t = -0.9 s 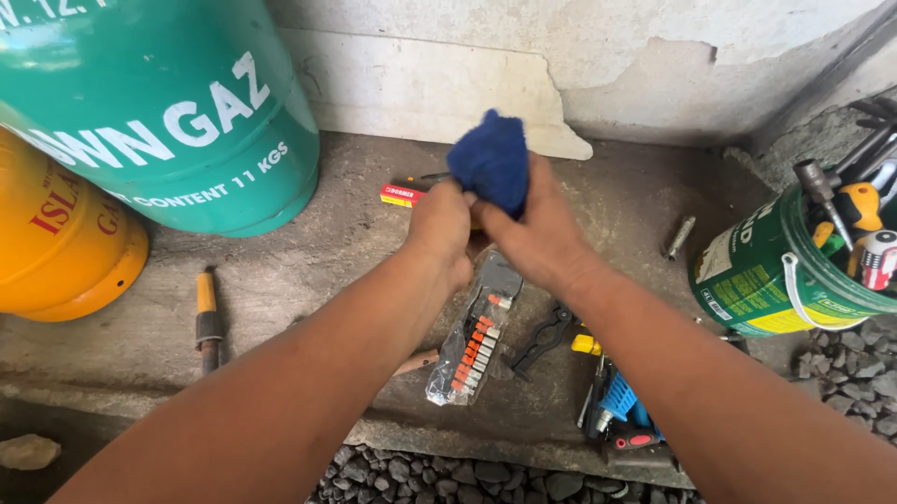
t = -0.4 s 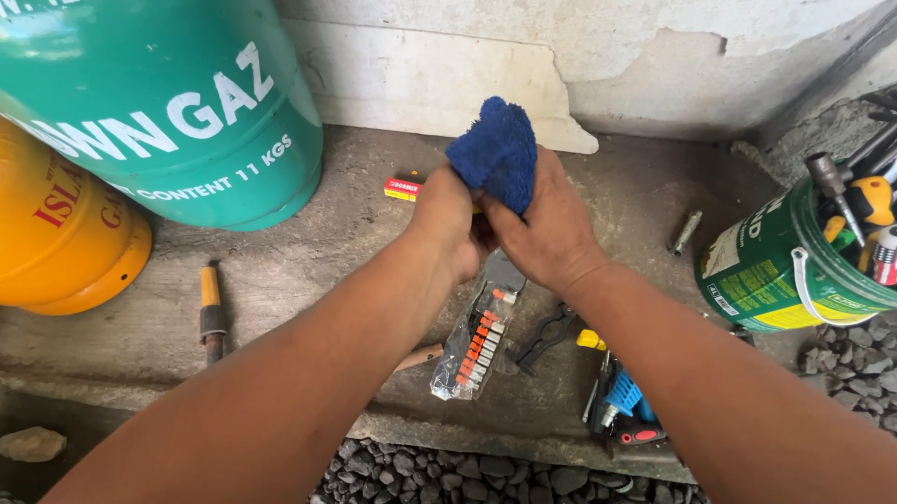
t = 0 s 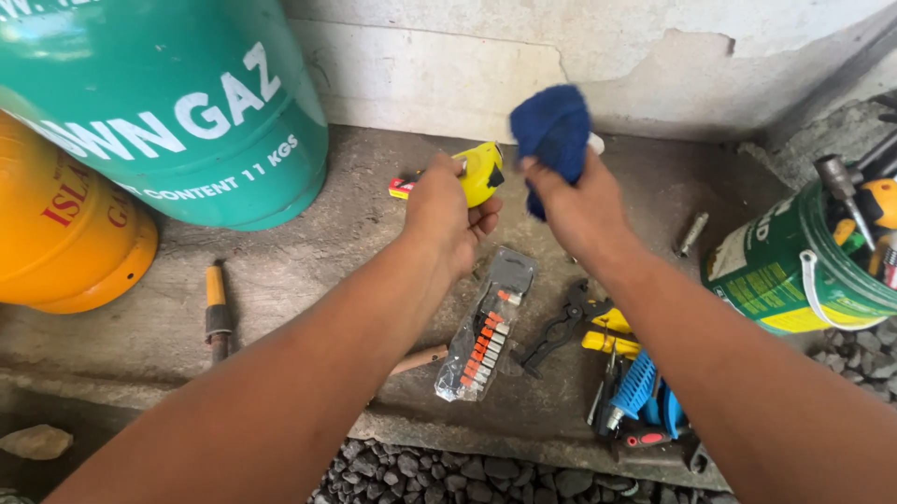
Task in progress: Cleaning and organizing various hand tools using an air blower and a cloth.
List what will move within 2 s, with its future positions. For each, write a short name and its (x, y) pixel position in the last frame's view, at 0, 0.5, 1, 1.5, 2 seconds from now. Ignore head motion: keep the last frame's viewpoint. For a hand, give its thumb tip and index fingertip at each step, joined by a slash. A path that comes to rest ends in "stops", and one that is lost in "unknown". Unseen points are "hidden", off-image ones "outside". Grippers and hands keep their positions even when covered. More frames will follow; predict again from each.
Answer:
blue cloth: (551, 136) (541, 134) (534, 140) (500, 170) (536, 141)
yellow tape measure: (479, 172) (523, 202) (506, 206) (491, 223) (521, 222)
left hand: (458, 163)/(484, 173) (510, 183)/(521, 195) (490, 188)/(510, 199) (455, 151)/(506, 165) (495, 134)/(557, 181)
right hand: (528, 162)/(543, 156) (543, 126)/(554, 137) (521, 152)/(536, 148) (508, 154)/(476, 165) (524, 152)/(545, 156)

